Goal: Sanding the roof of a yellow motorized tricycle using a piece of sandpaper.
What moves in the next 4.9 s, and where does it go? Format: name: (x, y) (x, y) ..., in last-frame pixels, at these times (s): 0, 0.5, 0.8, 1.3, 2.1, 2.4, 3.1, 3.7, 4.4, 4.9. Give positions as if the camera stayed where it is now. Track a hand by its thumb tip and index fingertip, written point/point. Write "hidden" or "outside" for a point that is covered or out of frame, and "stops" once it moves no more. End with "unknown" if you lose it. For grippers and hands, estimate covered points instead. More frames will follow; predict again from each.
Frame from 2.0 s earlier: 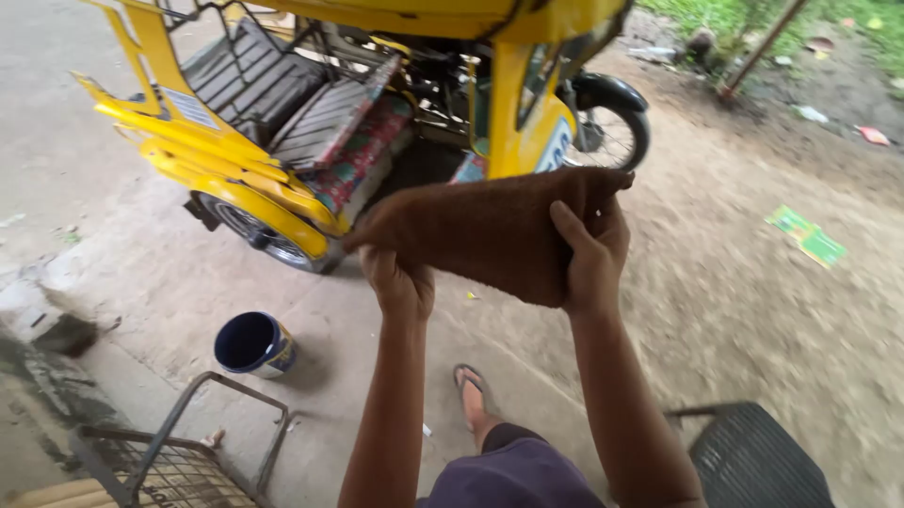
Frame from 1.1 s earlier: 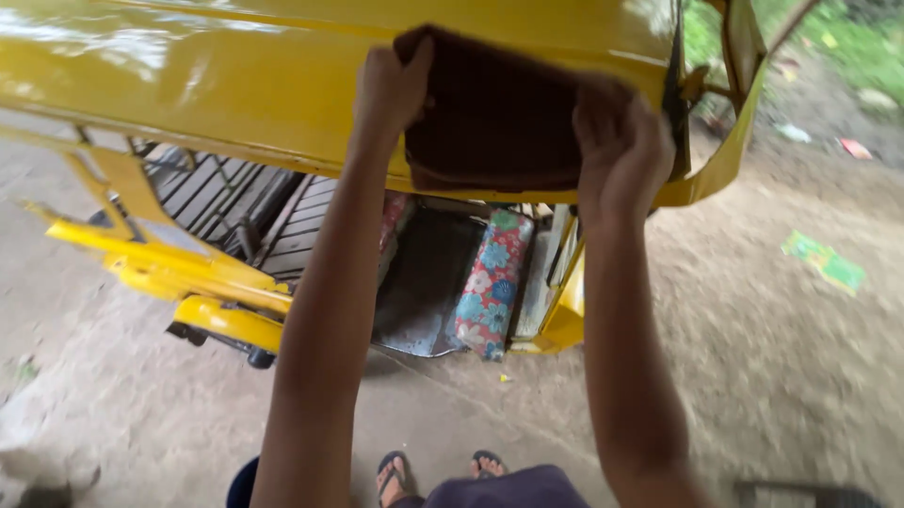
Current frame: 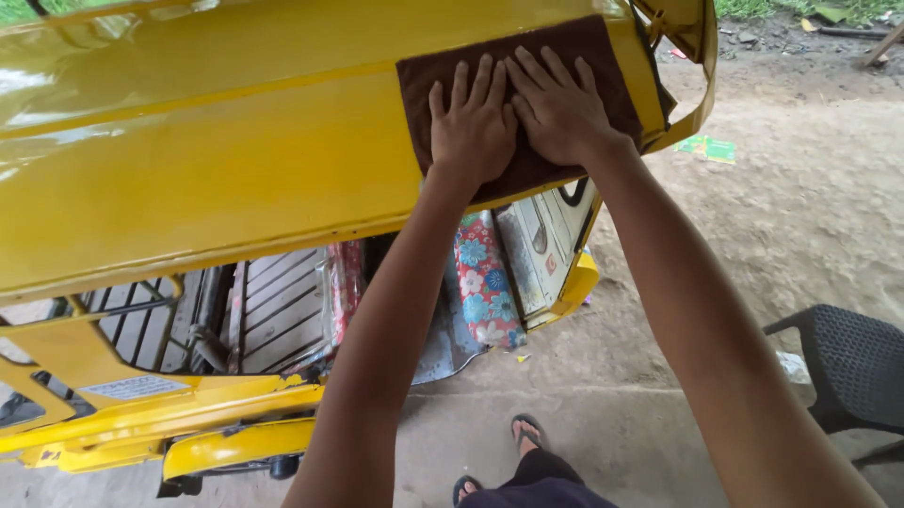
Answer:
folded brown cloth: (517, 109) (502, 24) outside outside (544, 58) (553, 85) (588, 51) outside outside (570, 37)
left hand: (508, 106)/(498, 60) (491, 11)/outside outside outside (530, 51)/(522, 18) (547, 84)/(539, 42) (582, 39)/(574, 1) outside outside (565, 35)/outside
right hand: (518, 105)/(511, 61) (503, 3)/outside outside outside (543, 43)/(536, 13) (557, 79)/(549, 39) (590, 33)/outside outside outside (572, 26)/outside

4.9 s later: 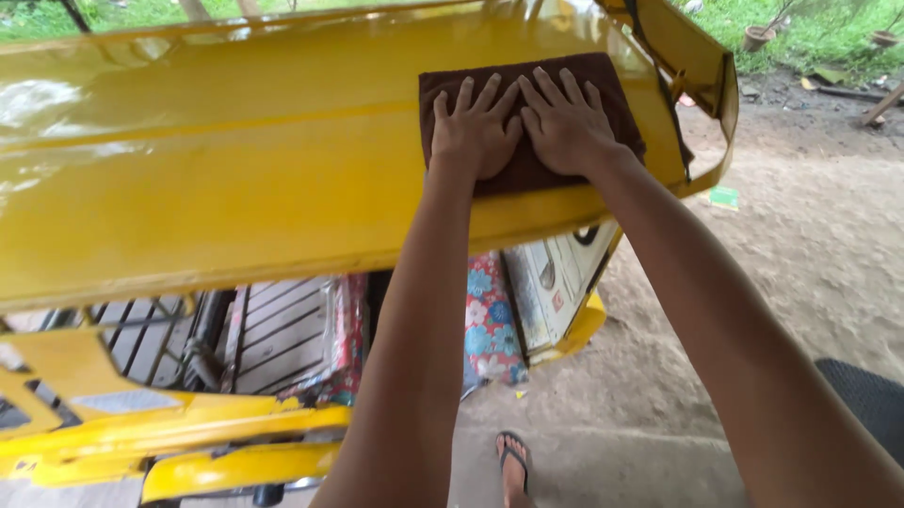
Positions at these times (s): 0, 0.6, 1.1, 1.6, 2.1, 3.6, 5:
folded brown cloth: (525, 124) (476, 227) (416, 154) (352, 71) (342, 53) (307, 208) (294, 57)
left hand: (518, 123)/(512, 84) (464, 231)/(459, 185) (396, 145)/(391, 110) (335, 65)/(333, 44) (327, 48)/(326, 32) (290, 211)/(288, 164) (278, 51)/(278, 33)
right hand: (527, 114)/(526, 77) (475, 221)/(473, 177) (409, 141)/(410, 109) (341, 59)/(342, 40) (330, 42)/(332, 27) (310, 204)/(311, 157) (283, 46)/(289, 28)

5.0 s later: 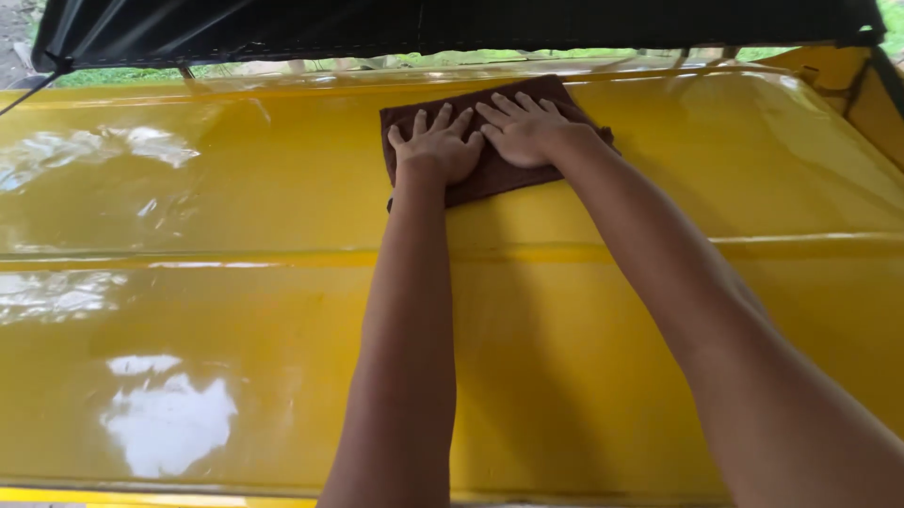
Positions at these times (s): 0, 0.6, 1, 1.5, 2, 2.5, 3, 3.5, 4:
folded brown cloth: (489, 138) (477, 117) (488, 154) (465, 262) (497, 315) (729, 282) (857, 234) (712, 272) (480, 318)
left hand: (479, 135)/(468, 107) (467, 118)/(456, 91) (472, 155)/(461, 125) (450, 269)/(439, 215) (486, 323)/(474, 264) (728, 287)/(711, 233) (851, 240)/(835, 188) (705, 282)/(686, 229) (457, 333)/(434, 280)
right hand: (483, 128)/(480, 101) (475, 108)/(468, 84) (480, 143)/(477, 115) (466, 248)/(463, 202) (498, 307)/(495, 254) (730, 273)/(725, 223) (858, 227)/(847, 180) (702, 265)/(691, 215) (460, 313)/(448, 260)

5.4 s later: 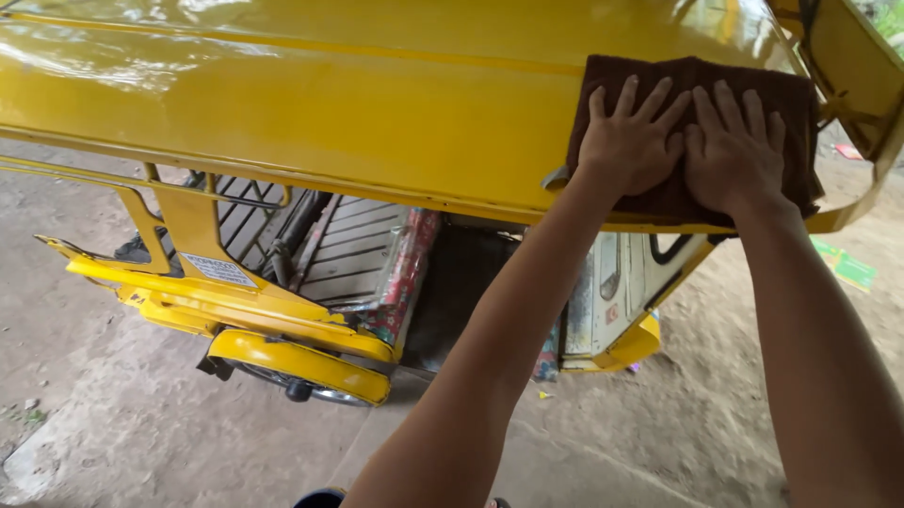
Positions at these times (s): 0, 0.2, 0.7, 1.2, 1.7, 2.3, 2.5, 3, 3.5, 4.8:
folded brown cloth: (695, 140) (714, 147) (527, 114) (263, 98) (188, 83) (247, 85) (330, 89) (537, 107) (611, 110) (218, 64)
left hand: (679, 135)/(684, 89) (696, 146)/(699, 97) (510, 114)/(506, 67) (238, 96)/(231, 62) (162, 80)/(155, 57) (225, 78)/(216, 50) (310, 84)/(305, 54) (513, 97)/(513, 67) (591, 106)/(589, 68) (198, 61)/(194, 37)
right hand: (690, 129)/(701, 87) (709, 137)/(721, 92) (519, 108)/(525, 65) (242, 89)/(248, 59) (169, 75)/(168, 50) (232, 77)/(231, 48) (317, 85)/(319, 56) (527, 100)/(530, 65) (604, 101)/(609, 66) (200, 54)/(204, 31)

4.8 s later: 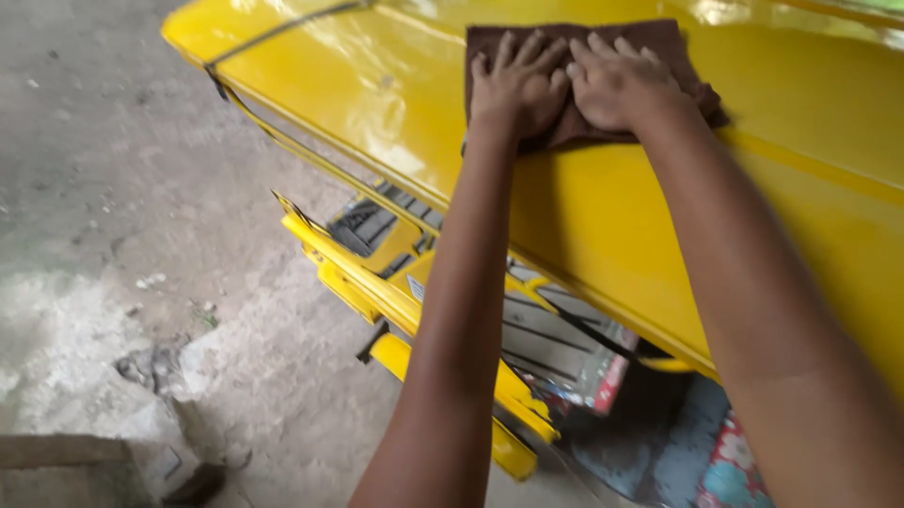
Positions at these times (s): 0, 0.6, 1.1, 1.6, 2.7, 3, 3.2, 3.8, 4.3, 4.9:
folded brown cloth: (583, 85) (664, 208) outside outside outside (901, 172) outside outside outside outside
left hand: (566, 78)/(563, 42) (643, 207)/(640, 146) outside outside outside outside/(902, 108) outside outside outside outside
right hand: (575, 70)/(579, 37) (653, 212)/(654, 148) outside outside outside outside outside outside outside outside

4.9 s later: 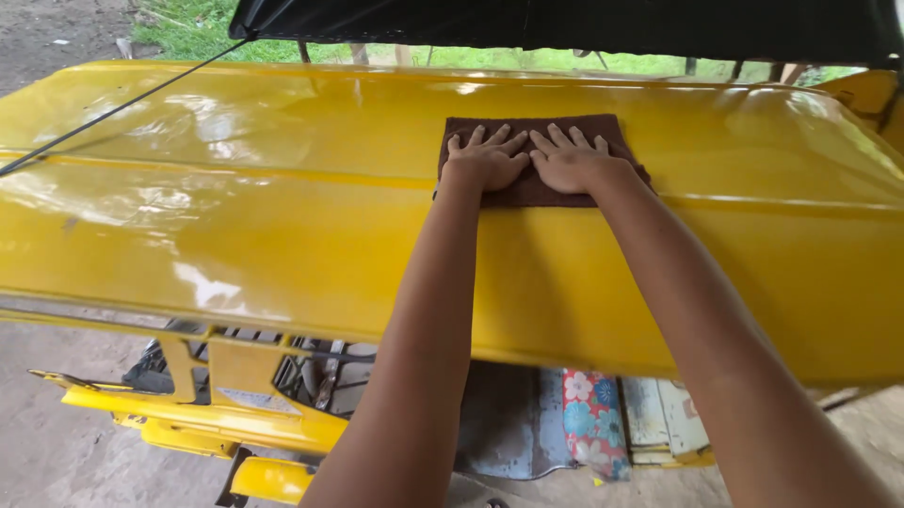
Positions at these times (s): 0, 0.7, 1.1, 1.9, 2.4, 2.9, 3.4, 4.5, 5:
folded brown cloth: (538, 161) (505, 221) (511, 187) (511, 103) (519, 111) (528, 167) (527, 216) (502, 142) (491, 143)
left hand: (527, 158)/(524, 133) (488, 213)/(490, 175) (498, 177)/(497, 149) (505, 103)/(504, 82) (511, 111)/(507, 91) (523, 167)/(518, 139) (516, 227)/(513, 180) (498, 147)/(497, 117) (487, 147)/(486, 118)
right hand: (535, 154)/(535, 129) (500, 210)/(504, 175) (507, 171)/(511, 148) (508, 95)/(511, 78) (514, 103)/(516, 87) (527, 157)/(528, 136) (530, 211)/(537, 172) (502, 132)/(508, 112) (493, 134)/(502, 113)

